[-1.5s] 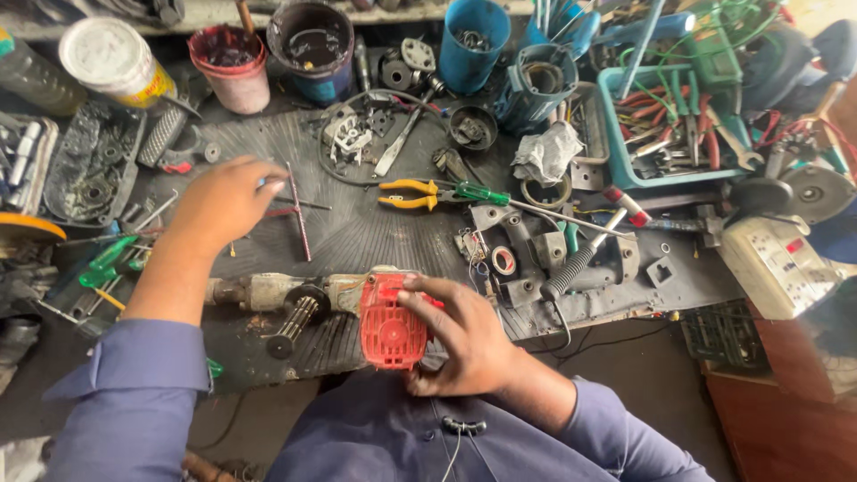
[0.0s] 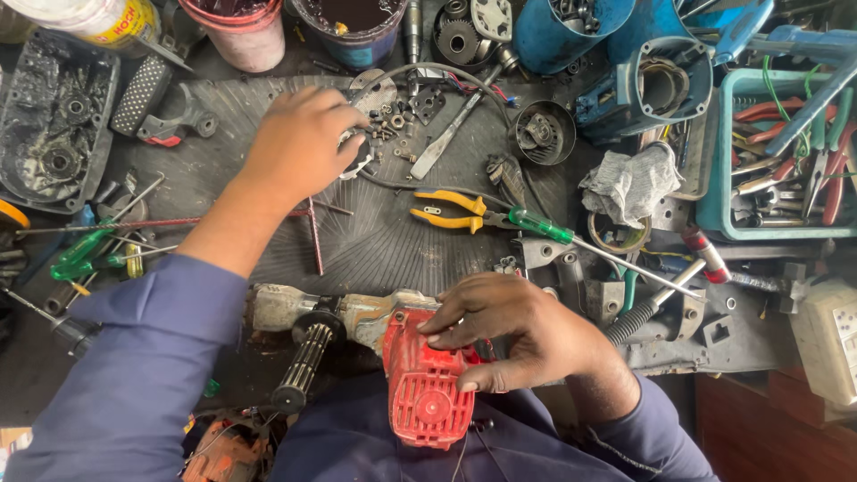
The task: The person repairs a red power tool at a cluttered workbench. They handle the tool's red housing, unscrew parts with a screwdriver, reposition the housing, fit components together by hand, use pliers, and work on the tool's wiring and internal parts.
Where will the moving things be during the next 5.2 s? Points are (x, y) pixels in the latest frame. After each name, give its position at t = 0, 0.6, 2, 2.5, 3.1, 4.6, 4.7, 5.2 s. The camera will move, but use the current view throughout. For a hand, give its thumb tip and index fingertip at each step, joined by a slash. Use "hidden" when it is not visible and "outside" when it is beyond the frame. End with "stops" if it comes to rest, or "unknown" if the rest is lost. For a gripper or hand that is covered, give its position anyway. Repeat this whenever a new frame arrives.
red power tool with metal gearhead: (408, 341) (412, 343) (403, 381) (407, 372) stops
carbon brush with brass spring end: hidden hidden hidden (403, 457) (394, 432) hidden hidden hidden
left hand: (361, 144)/(361, 129) (351, 119)/(351, 117) (393, 313)/(401, 298) (396, 469)/(407, 450) (395, 466)/(392, 419) (386, 481)/(397, 464) outside/(383, 473) (377, 479)/(372, 474)
right hand: (467, 398)/(439, 344) (453, 424)/(434, 369) outside/(429, 445) outside/(434, 446) outside/(441, 440) (440, 464)/(434, 433) (442, 463)/(436, 432) (452, 444)/(446, 418)

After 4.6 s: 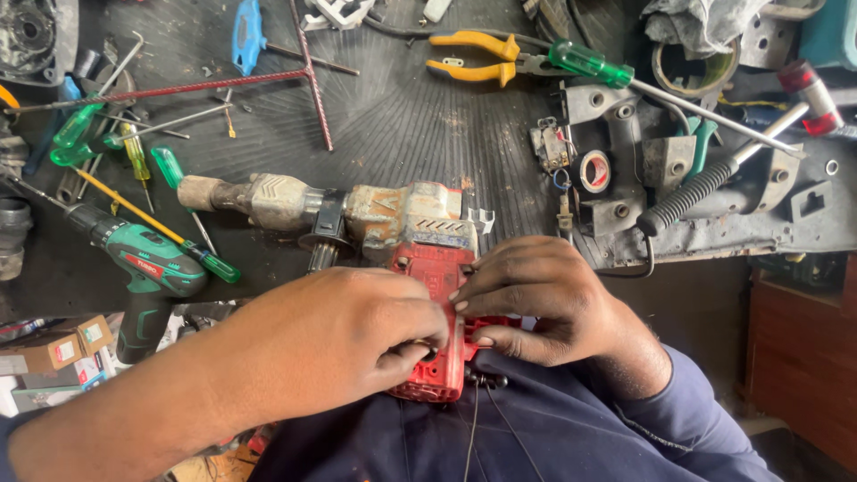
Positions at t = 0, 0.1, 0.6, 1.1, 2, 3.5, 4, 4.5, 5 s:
red power tool with metal gearhead: (426, 252) (426, 252) (423, 250) (424, 250) (422, 252) (428, 237) (419, 237) (420, 227) (432, 222)
left hand: (414, 361)/(425, 344) (413, 368)/(410, 352) (403, 359)/(398, 354) (405, 353)/(398, 345) (432, 377)/(419, 375) (431, 358)/(424, 338) (424, 373)/(418, 338) (416, 348)/(417, 300) (122, 173)/(96, 145)
right hand: (475, 344)/(467, 311) (477, 343)/(469, 311) (489, 326)/(480, 299) (494, 316)/(488, 292) (511, 295)/(510, 264) outside unknown

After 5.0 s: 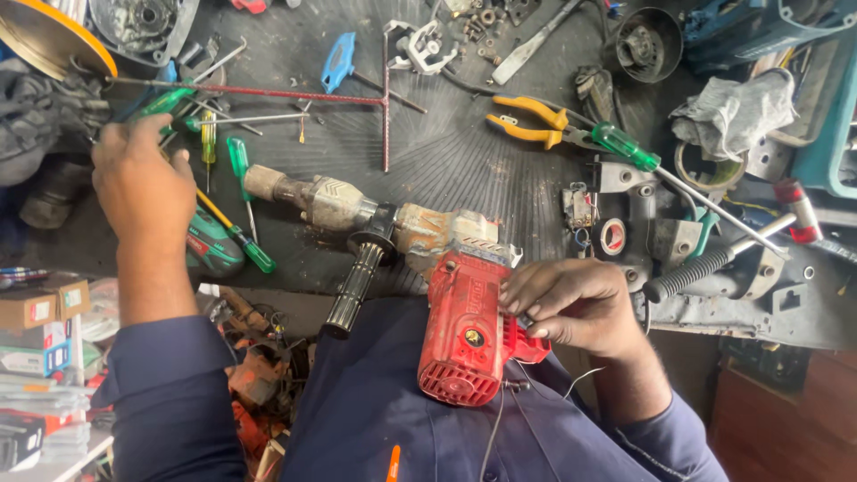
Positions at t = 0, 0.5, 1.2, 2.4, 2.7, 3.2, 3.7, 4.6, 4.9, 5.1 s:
red power tool with metal gearhead: (466, 261) (460, 268) (460, 268) (458, 270) (457, 270) (454, 270) (448, 269) stops
green screwdriver with long yellow shaft: (221, 217) (221, 217) (221, 217) (227, 212) (232, 220) (266, 204) (341, 234) (244, 363) (255, 400) (268, 391)
short green screwdriver with steel shaft: (244, 185) (244, 185) (194, 159) (250, 155) stops
small round black brush cap: (525, 321) (550, 284) hidden (467, 361) (467, 361) (464, 359) (460, 360) stops
left hand: (183, 160)/(169, 131) (241, 163)/(213, 145) (184, 116)/(175, 120) (234, 216)/(220, 213) (240, 239)/(209, 229) (266, 238)/(211, 218) (326, 277)/(264, 246) (205, 359)/(223, 314) (211, 360)/(227, 314) (230, 354)/(242, 306)
right hand: (538, 338)/(538, 319) (558, 303)/(556, 286) (693, 256)/(711, 245) (491, 370)/(469, 357) (493, 370)/(476, 358) (487, 371)/(478, 357) (481, 375)/(471, 358) (475, 374)/(455, 361) (475, 374)/(458, 361) (473, 372)/(468, 362)

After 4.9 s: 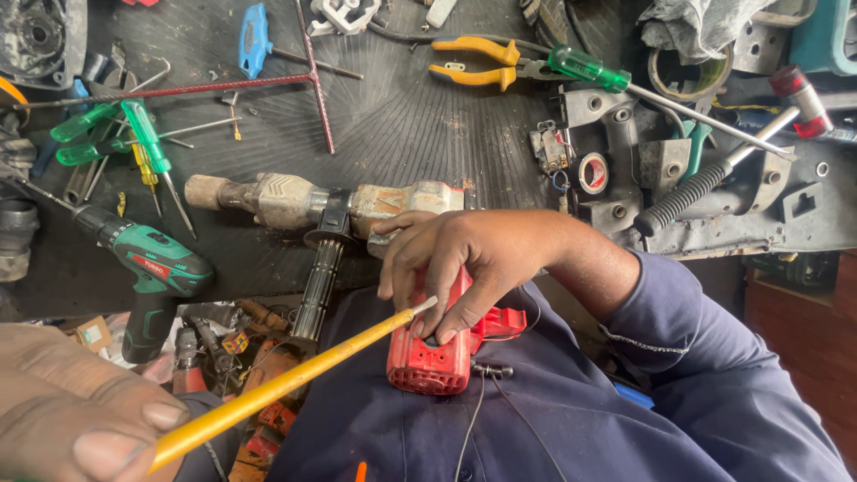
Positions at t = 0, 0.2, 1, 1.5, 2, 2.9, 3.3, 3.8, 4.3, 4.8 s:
red power tool with metal gearhead: (418, 245) (418, 244) (412, 225) (437, 358) (427, 316) (419, 257) (419, 256) (420, 257) (419, 259) (427, 281)
green screwdriver with long yellow shaft: (228, 415) (235, 405) (238, 372) (515, 181) (457, 209) (452, 179) (443, 177) (456, 198) (452, 185) (470, 199)
small round black brush cap: (431, 339) (431, 340) hidden hidden (414, 356) (430, 357) stops
left hand: (172, 383)/(181, 333) (187, 375)/(191, 323) (425, 390)/(435, 292) (491, 309)/(513, 209) (451, 280)/(468, 155) (478, 179)/(504, 54) (462, 166)/(489, 30) (452, 204)/(482, 77) (451, 183)/(480, 51) (475, 240)/(495, 162)
right hand: (454, 346)/(434, 336) (452, 346)/(446, 335) (452, 350)/(436, 333) (453, 350)/(427, 331) (451, 345)/(424, 333) (449, 347)/(405, 326) (450, 348)/(413, 334) (450, 345)/(421, 335) (450, 348)/(424, 338) (448, 343)/(400, 314)

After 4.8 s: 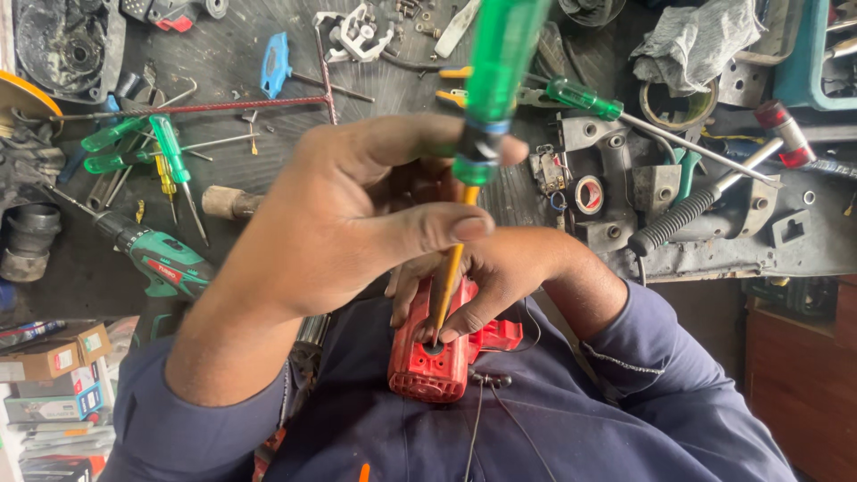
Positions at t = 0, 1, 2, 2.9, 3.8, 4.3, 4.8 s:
red power tool with metal gearhead: (426, 288) (415, 211) (417, 219) stops
green screwdriver with long yellow shaft: (471, 187) (123, 293) (233, 230) (448, 354) (559, 295) (554, 300) (561, 291)
left hand: (476, 226)/(497, 150) (197, 287)/(196, 263) (173, 234)/(161, 224) (311, 167)/(310, 149) outside (389, 10)/outside outside
right hand: (446, 345)/(397, 315) (476, 217)/(476, 164) (426, 311)/(442, 337) (425, 355)/(431, 338) (520, 276)/(535, 268) (518, 282)/(532, 271) (524, 274)/(538, 265)

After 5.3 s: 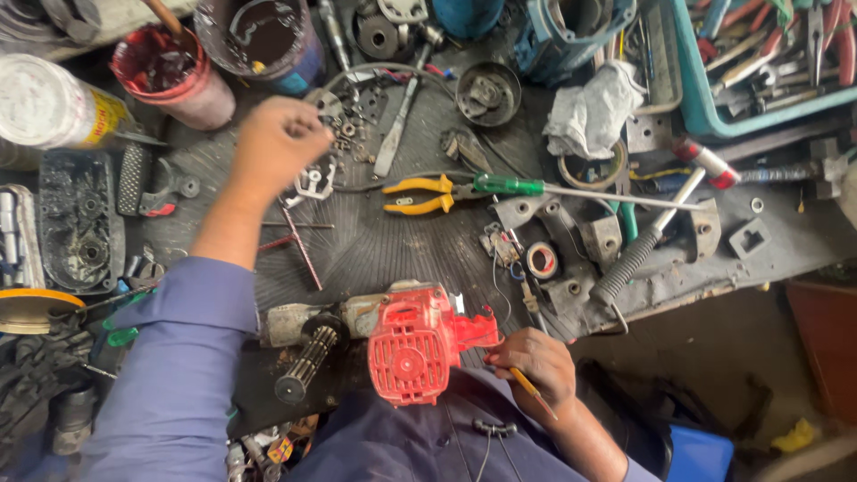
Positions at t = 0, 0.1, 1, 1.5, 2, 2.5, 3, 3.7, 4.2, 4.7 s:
green screwdriver with long yellow shaft: (525, 383) (530, 387) (519, 388) (494, 477) (446, 464) (476, 481) (497, 448) (491, 460) (483, 445) (458, 408)
carbon brush with brass spring end: hidden hidden hidden hidden (355, 479) (427, 479) (431, 442) (429, 413) (424, 410) (413, 404)
left hand: (326, 135)/(315, 130) (310, 125)/(307, 115) (308, 111)/(309, 113) (232, 343)/(254, 332) (342, 472)/outside (348, 468)/(368, 453) (409, 446)/(417, 424) (425, 403)/(432, 397) (401, 401)/(414, 402) (374, 407)/(381, 412)
right hand: (488, 367)/(496, 357) (489, 369)/(498, 358) (487, 370)/(495, 362) (479, 459)/(490, 451) outside/(407, 467) outside/(418, 470) (427, 450)/(432, 429) (434, 437)/(440, 428) (425, 423)/(436, 416) (412, 413)/(429, 418)

